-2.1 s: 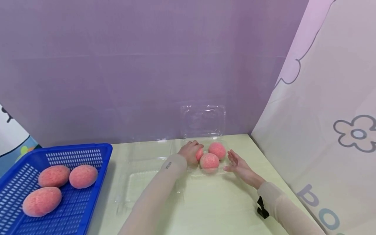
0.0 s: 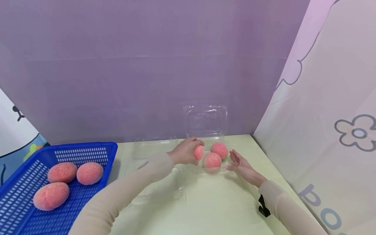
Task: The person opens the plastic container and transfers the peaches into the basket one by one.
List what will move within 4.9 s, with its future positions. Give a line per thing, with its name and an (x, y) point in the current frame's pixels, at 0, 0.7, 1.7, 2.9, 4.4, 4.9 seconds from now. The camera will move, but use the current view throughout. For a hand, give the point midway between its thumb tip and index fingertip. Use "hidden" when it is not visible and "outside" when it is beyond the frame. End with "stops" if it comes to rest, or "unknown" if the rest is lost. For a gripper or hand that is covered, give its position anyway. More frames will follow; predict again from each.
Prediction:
pink peach: (199, 153) (190, 158) (155, 164) (95, 160) (88, 191) (87, 191)
left hand: (199, 155) (191, 160) (158, 166) (99, 159) (94, 189) (95, 189)

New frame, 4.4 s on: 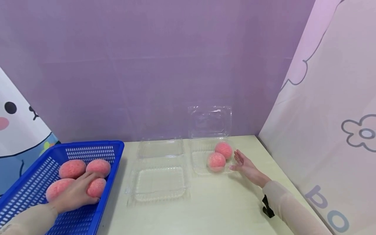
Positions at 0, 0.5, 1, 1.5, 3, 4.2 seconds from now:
pink peach: (96, 187) (95, 187) (92, 185) (92, 185) (88, 185) (88, 185)
left hand: (102, 186) (102, 186) (98, 184) (97, 184) (130, 159) (203, 157)

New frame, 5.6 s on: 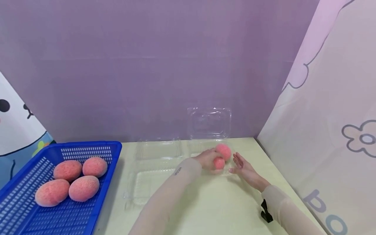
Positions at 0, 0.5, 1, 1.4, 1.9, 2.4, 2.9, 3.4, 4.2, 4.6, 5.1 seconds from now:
pink peach: (218, 163) (216, 163) (214, 163) (214, 162) (215, 159) (212, 155) (206, 153) (203, 159) (178, 161) (161, 157) (134, 157)
left hand: (221, 163) (221, 162) (219, 161) (218, 162) (218, 160) (214, 157) (208, 155) (205, 162) (180, 164) (164, 160) (138, 159)

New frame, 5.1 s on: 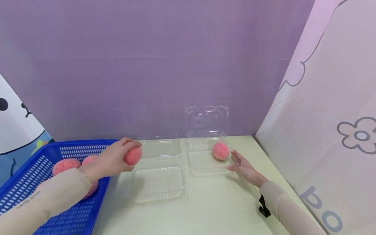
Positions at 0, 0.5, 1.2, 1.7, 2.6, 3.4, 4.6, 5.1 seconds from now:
pink peach: (132, 155) (99, 164) (67, 182) (53, 199) (51, 217) (44, 220) (41, 222) (37, 222)
left hand: (136, 157) (105, 164) (76, 181) (62, 198) (58, 217) (52, 221) (48, 221) (46, 205)

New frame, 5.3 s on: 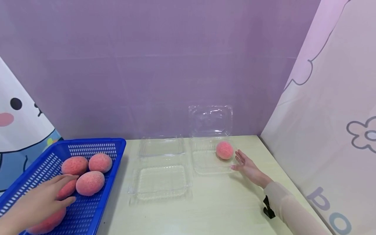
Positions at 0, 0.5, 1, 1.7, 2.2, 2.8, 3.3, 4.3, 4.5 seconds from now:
left hand: (77, 188) (126, 171) (169, 167) (202, 157) (217, 148) (225, 147) (228, 150) (228, 157) (228, 157)

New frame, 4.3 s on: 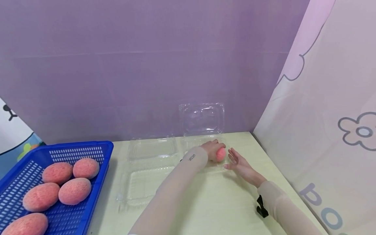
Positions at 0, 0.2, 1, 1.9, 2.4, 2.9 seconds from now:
pink peach: (220, 154) (220, 154) (219, 150) (208, 151) (200, 156) (175, 160)
left hand: (221, 156) (221, 156) (219, 152) (208, 153) (200, 159) (176, 162)

